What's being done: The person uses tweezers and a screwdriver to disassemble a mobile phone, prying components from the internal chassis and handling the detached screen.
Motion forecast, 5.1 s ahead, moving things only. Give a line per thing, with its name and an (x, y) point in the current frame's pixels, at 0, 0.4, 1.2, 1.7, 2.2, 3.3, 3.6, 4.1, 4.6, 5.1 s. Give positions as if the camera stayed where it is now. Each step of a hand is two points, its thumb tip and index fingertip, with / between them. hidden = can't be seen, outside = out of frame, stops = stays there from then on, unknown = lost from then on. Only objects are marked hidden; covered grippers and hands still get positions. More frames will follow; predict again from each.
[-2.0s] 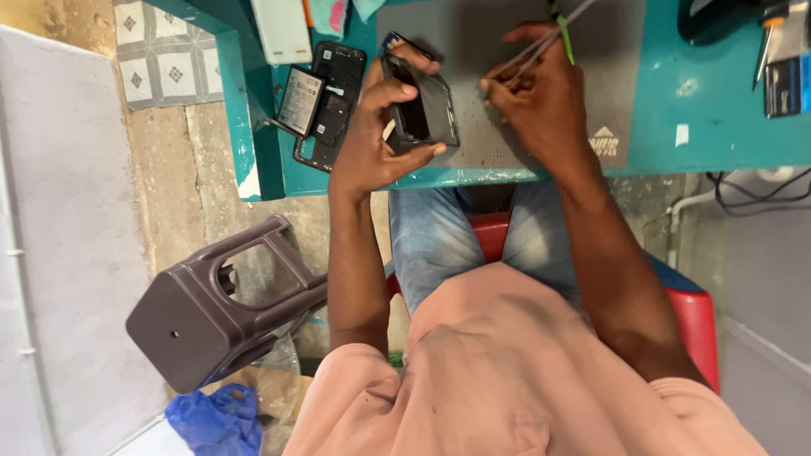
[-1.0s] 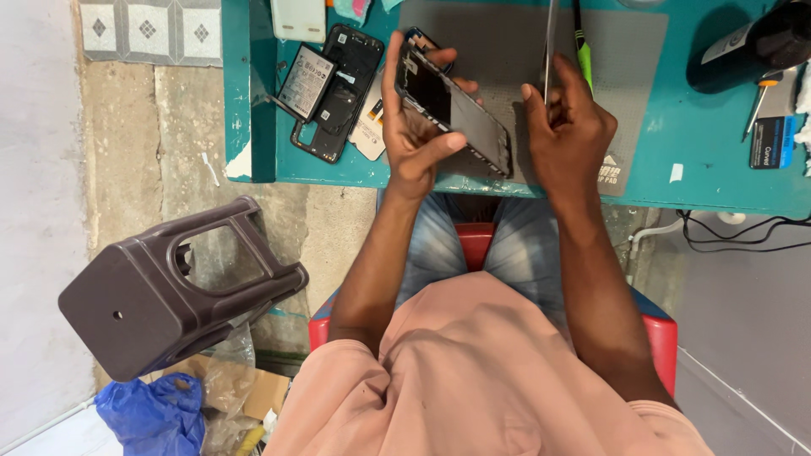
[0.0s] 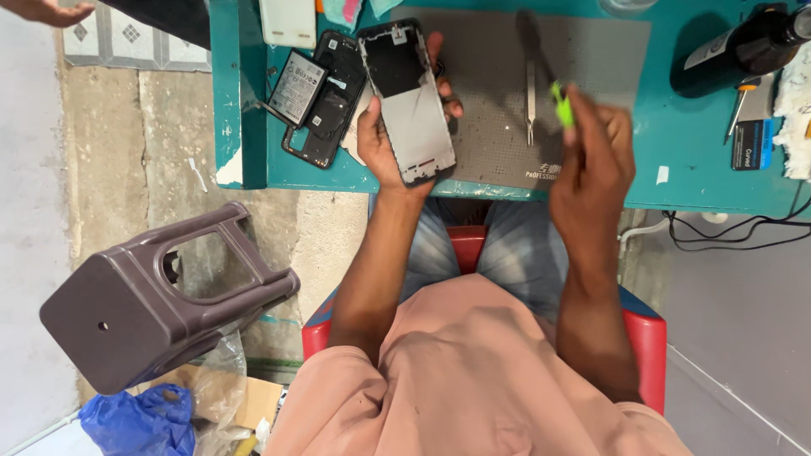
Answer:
phone chassis with silver and black plate: (407, 103) (421, 101) (424, 109) (439, 107) (446, 111) (442, 116) stops
black and green toothbrush: (561, 105) (509, 194) (464, 203) (472, 143) (476, 105) (519, 182) (513, 219) (507, 199) (484, 201) (494, 200)
left hand: (371, 101)/(405, 45) (379, 89)/(424, 43) (386, 92)/(432, 43) (396, 77)/(460, 50) (408, 77)/(468, 62) (396, 87)/(459, 59) (404, 95)/(459, 61) (409, 96)/(459, 64) (402, 98)/(454, 58) (408, 95)/(452, 56)
right hand: (573, 133)/(573, 99) (518, 205)/(503, 185) (478, 201)/(449, 188) (483, 154)/(463, 134) (483, 122)/(473, 93) (522, 195)/(517, 167) (517, 225)/(511, 206) (523, 208)/(495, 188) (509, 211)/(479, 193) (524, 210)/(490, 191)

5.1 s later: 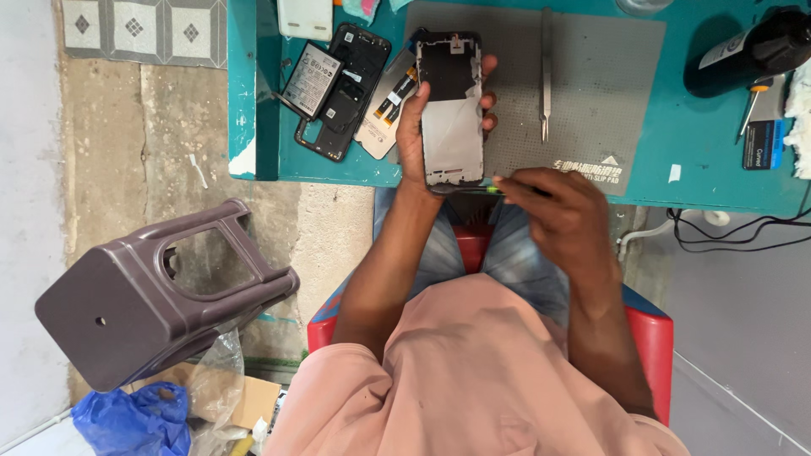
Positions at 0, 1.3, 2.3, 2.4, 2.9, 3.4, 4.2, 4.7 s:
phone chassis with silver and black plate: (450, 109) (451, 110) (464, 112) (464, 116) (463, 115) (467, 115) (463, 120) (462, 123)
metal tweezers: (546, 77) (546, 77) (546, 77) (546, 77) (546, 77) (546, 77) (542, 54) (606, 43)
black and green toothbrush: (504, 190) (552, 158) (566, 128) (573, 98) (584, 135) (575, 95) (578, 65) (639, 72)
left hand: (421, 85)/(465, 48) (418, 82)/(470, 51) (435, 86)/(486, 49) (435, 84)/(487, 57) (433, 88)/(485, 49) (443, 88)/(494, 66) (436, 93)/(491, 65) (429, 102)/(486, 56)
right hand: (533, 201)/(501, 181) (570, 165)/(549, 146) (585, 141)/(567, 115) (584, 114)/(571, 84) (587, 146)/(584, 117) (585, 107)/(580, 75) (548, 104)/(550, 62) (607, 96)/(617, 67)

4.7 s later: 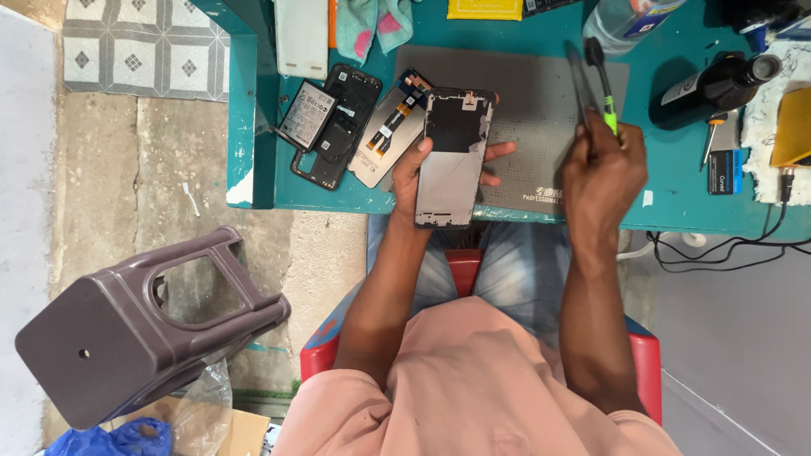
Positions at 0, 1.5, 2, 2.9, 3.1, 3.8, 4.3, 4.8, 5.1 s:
black and green toothbrush: (610, 114) (539, 127) (540, 122) (601, 126) (580, 120) (583, 122) (582, 139) (552, 130) (583, 142)
left hand: (423, 139)/(474, 99) (431, 149)/(478, 108) (433, 149)/(481, 115) (434, 149)/(477, 115) (433, 146)/(478, 123) (426, 146)/(471, 126) (426, 152)/(474, 111) (431, 150)/(485, 138) (429, 152)/(477, 132)
right hand: (582, 134)/(590, 109) (538, 145)/(507, 106) (547, 142)/(508, 106) (589, 141)/(564, 101) (566, 135)/(547, 98) (580, 134)/(549, 100) (535, 141)/(536, 116) (510, 119)/(498, 91) (537, 129)/(518, 106)

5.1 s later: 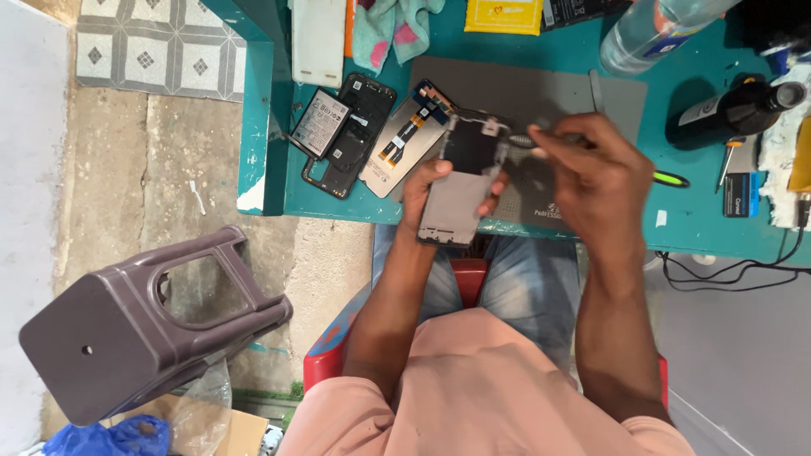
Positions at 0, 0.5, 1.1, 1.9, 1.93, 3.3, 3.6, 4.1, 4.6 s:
black and green toothbrush: (598, 160) (623, 149) (573, 135) (607, 145) (602, 145) (611, 159) (605, 159) (621, 165) (612, 159)
left hand: (443, 163)/(491, 145) (444, 158)/(494, 137) (449, 150)/(496, 140) (457, 149)/(502, 149) (458, 150)/(502, 150) (453, 159)/(495, 149) (453, 155)/(493, 146) (455, 153)/(496, 145) (458, 148)/(497, 144)
right hand: (552, 145)/(536, 122) (573, 131)/(554, 109) (542, 130)/(524, 107) (563, 131)/(542, 110) (554, 131)/(536, 109) (561, 139)/(551, 120) (553, 149)/(538, 126) (569, 149)/(552, 128) (554, 141)/(539, 125)

